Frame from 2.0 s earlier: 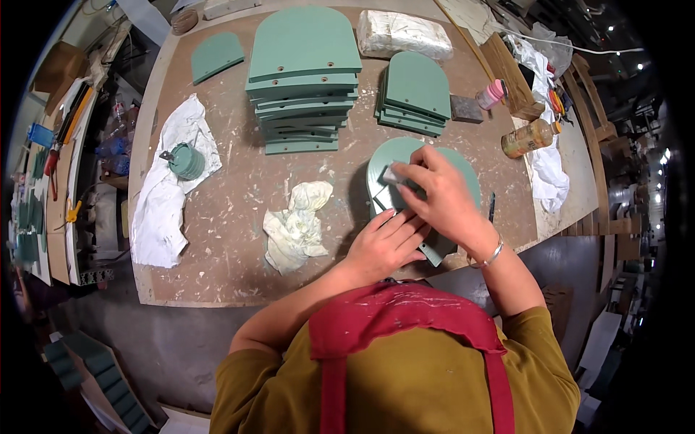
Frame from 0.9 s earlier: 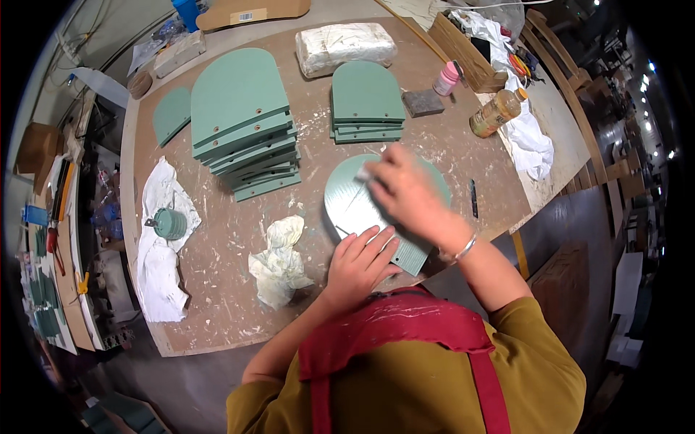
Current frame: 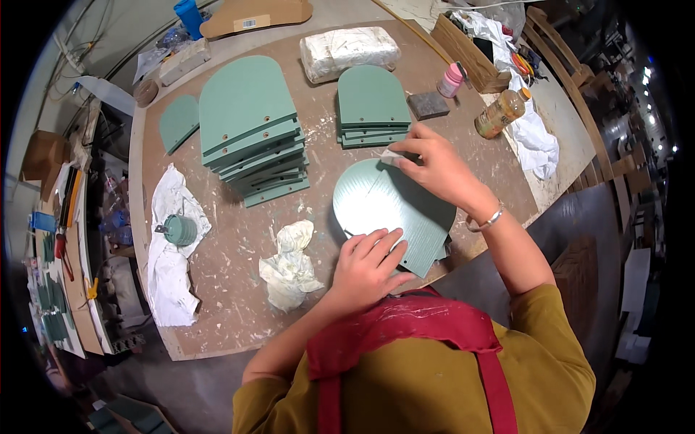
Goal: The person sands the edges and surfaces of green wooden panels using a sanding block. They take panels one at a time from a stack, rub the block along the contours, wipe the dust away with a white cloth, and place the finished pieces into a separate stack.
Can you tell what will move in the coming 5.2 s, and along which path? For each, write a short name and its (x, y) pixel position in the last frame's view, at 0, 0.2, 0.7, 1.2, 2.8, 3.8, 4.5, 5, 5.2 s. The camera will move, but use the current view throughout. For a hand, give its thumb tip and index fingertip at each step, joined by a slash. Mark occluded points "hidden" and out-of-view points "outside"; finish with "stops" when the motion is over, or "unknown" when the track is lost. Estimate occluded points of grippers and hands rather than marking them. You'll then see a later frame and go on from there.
small grey-green sanding block: (391, 157) (373, 183) (390, 157) (366, 188) (484, 186) (441, 247) (436, 269) (445, 247) (452, 207)
left hand: (408, 275)/(404, 244) (414, 271)/(415, 234) (416, 277)/(417, 233) (413, 276)/(413, 236) (408, 271)/(409, 233) (399, 271)/(399, 229) (402, 238)/(417, 206) stops
right hand: (398, 162)/(397, 151) (385, 191)/(382, 176) (393, 162)/(396, 154) (382, 188)/(382, 181) (485, 197)/(485, 178) (447, 260)/(444, 238) (443, 278)/(443, 254) (450, 256)/(450, 230) (455, 222)/(457, 196)

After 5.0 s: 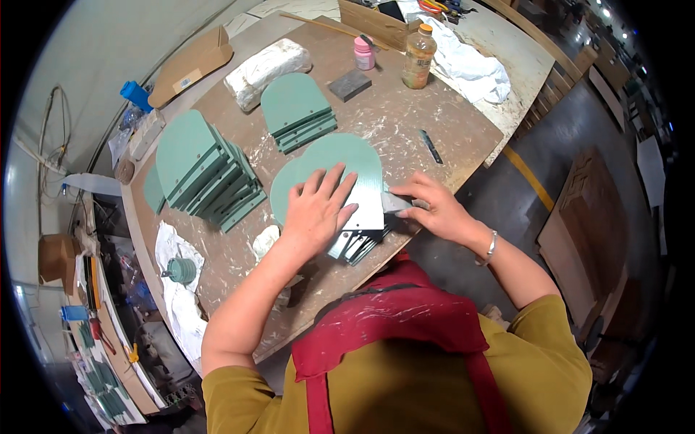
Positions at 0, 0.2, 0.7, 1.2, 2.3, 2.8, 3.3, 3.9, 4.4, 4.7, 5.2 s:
small grey-green sanding block: (394, 203) (385, 163) (405, 236) (420, 209) (341, 271) (321, 292) (399, 163) (340, 114) (334, 107) (357, 89) (392, 106)
green arched wooden panel: (345, 183) (343, 182) (347, 184) (352, 193) (350, 196) (346, 187) (342, 190) (334, 166) (310, 172) (306, 180) (355, 205)
left hand: (351, 208)/(350, 175) (351, 208)/(351, 175) (352, 193)/(358, 164) (362, 197)/(355, 161) (368, 188)/(357, 157) (358, 186)/(362, 151) (283, 206)/(283, 194) (267, 183)/(275, 182) (296, 223)/(287, 218) (282, 224)/(271, 218) (343, 253)/(351, 246)
right hand: (403, 209)/(392, 185) (396, 176)/(386, 151) (411, 252)/(408, 225) (416, 224)/(424, 200) (345, 287)/(344, 262) (327, 303)/(315, 280) (409, 168)/(397, 149) (349, 113)/(335, 107) (345, 101)/(328, 97) (374, 86)/(355, 86) (406, 106)/(401, 105)

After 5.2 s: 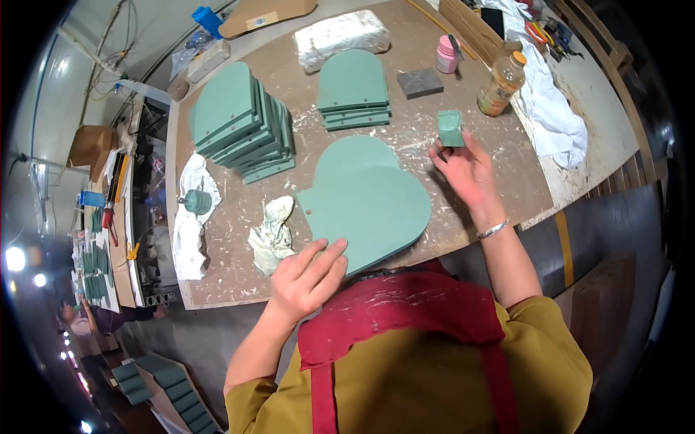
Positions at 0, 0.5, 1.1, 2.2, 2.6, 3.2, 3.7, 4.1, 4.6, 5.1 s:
small grey-green sanding block: (451, 128) (461, 136) (447, 152) (319, 236) (317, 223) (314, 181) (316, 168) (318, 157) (380, 129) (395, 138)
green arched wooden panel: (364, 219) (363, 165) (347, 73) stops
green arched wooden panel: (356, 161) (356, 161) (356, 161) (355, 182) (356, 181) (358, 188) (361, 188) (365, 190) (364, 181) (367, 183)
left hand: (330, 261)/(339, 260) (308, 196)/(316, 170) (365, 104)/(371, 89) (410, 228)/(404, 191) (412, 225)/(407, 189) (413, 222)/(404, 191) (396, 208)/(388, 172) stops
right hand: (465, 135)/(461, 131) (474, 141)/(466, 134) (461, 153)/(451, 146) (333, 225)/(317, 224) (338, 220)/(325, 221) (323, 177)/(314, 176) (323, 175)/(321, 170) (326, 162)/(323, 155) (379, 132)/(385, 120) (397, 140)/(405, 131)

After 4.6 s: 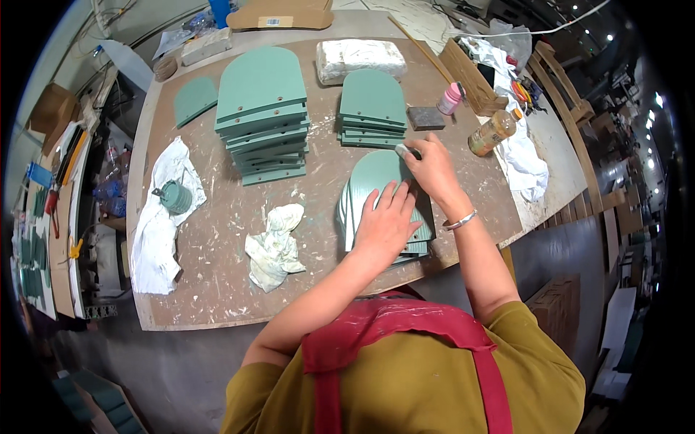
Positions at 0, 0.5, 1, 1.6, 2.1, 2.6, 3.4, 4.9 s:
small grey-green sanding block: (404, 152) (415, 162) (418, 167) (424, 194) (452, 220) (268, 235) (187, 175) (185, 190)
left hand: (416, 224)/(411, 192) (413, 223)/(409, 192) (404, 223)/(405, 194) (398, 221)/(404, 195) (399, 217)/(404, 190) (150, 240)/(153, 239) (159, 175)/(161, 176) (160, 191)/(157, 190)
right hand: (406, 154)/(408, 144) (419, 164)/(422, 157) (423, 176)/(416, 160) (432, 208)/(426, 187) (467, 219)/(448, 207) (280, 227)/(263, 224) (197, 181)/(182, 166) (184, 187)/(189, 191)

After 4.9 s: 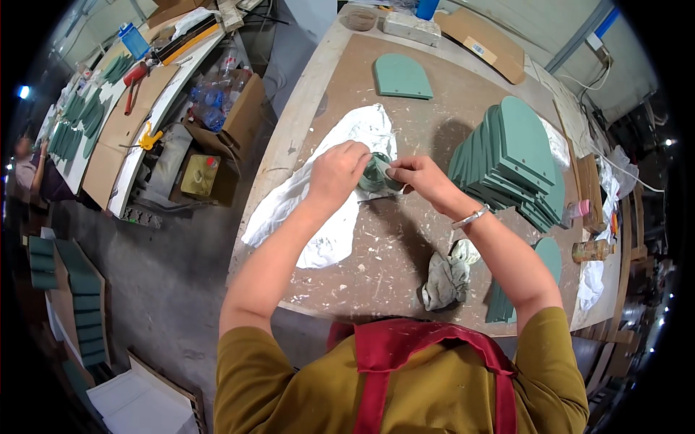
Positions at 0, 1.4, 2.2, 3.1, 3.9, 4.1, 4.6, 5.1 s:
small grey-green sanding block: (386, 170) (393, 166) (575, 281) (571, 249) (553, 238) (549, 241) (552, 247) (553, 279)
left hand: (368, 158)/(364, 154) (365, 146)/(360, 144) (468, 277)/(478, 268) (526, 304)/(536, 284) (519, 299)/(535, 277) (519, 300)/(536, 277) (517, 301)/(534, 277) (523, 295)/(536, 275)
right hand: (391, 169)/(386, 173) (402, 182)/(399, 167) (582, 291)/(571, 271) (576, 253)/(571, 242) (556, 247)/(551, 231) (553, 249)/(548, 234) (556, 254)/(553, 240) (553, 288)/(556, 271)

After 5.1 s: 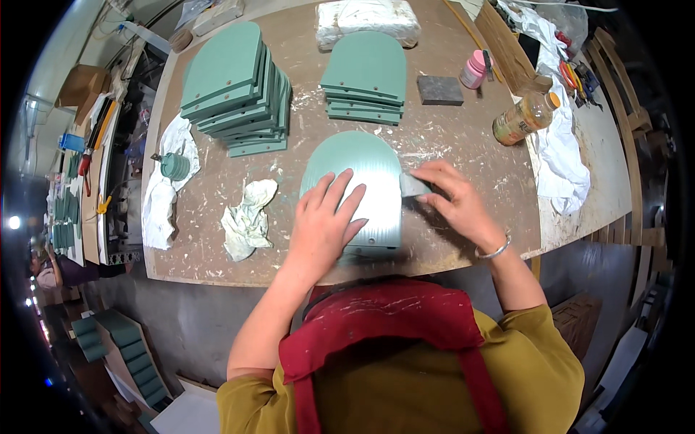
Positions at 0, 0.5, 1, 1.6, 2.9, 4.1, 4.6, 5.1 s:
small grey-green sanding block: (413, 186) (410, 204) (409, 275) (332, 258) (397, 181) (296, 225) (287, 226) (286, 227)
green arched wooden panel: (353, 190) (357, 191) (359, 199) (362, 204) (355, 200) stops
crumpled stained white cloth: (249, 220) (249, 220) (249, 220) (249, 220) (304, 212) (302, 164) (370, 140) (390, 172)
left hand: (358, 222)/(360, 190) (353, 221)/(360, 183) (360, 201)/(374, 169) (367, 205)/(380, 171) (303, 236)/(312, 209) (308, 159)/(308, 145) (389, 135)/(382, 124) (415, 174)/(411, 157)
right hand: (424, 199)/(412, 172) (417, 223)/(416, 194) (402, 291)/(418, 266) (330, 271)/(340, 252) (406, 188)/(403, 172) (292, 238)/(300, 212) (285, 241)/(293, 219) (280, 243)/(291, 219)

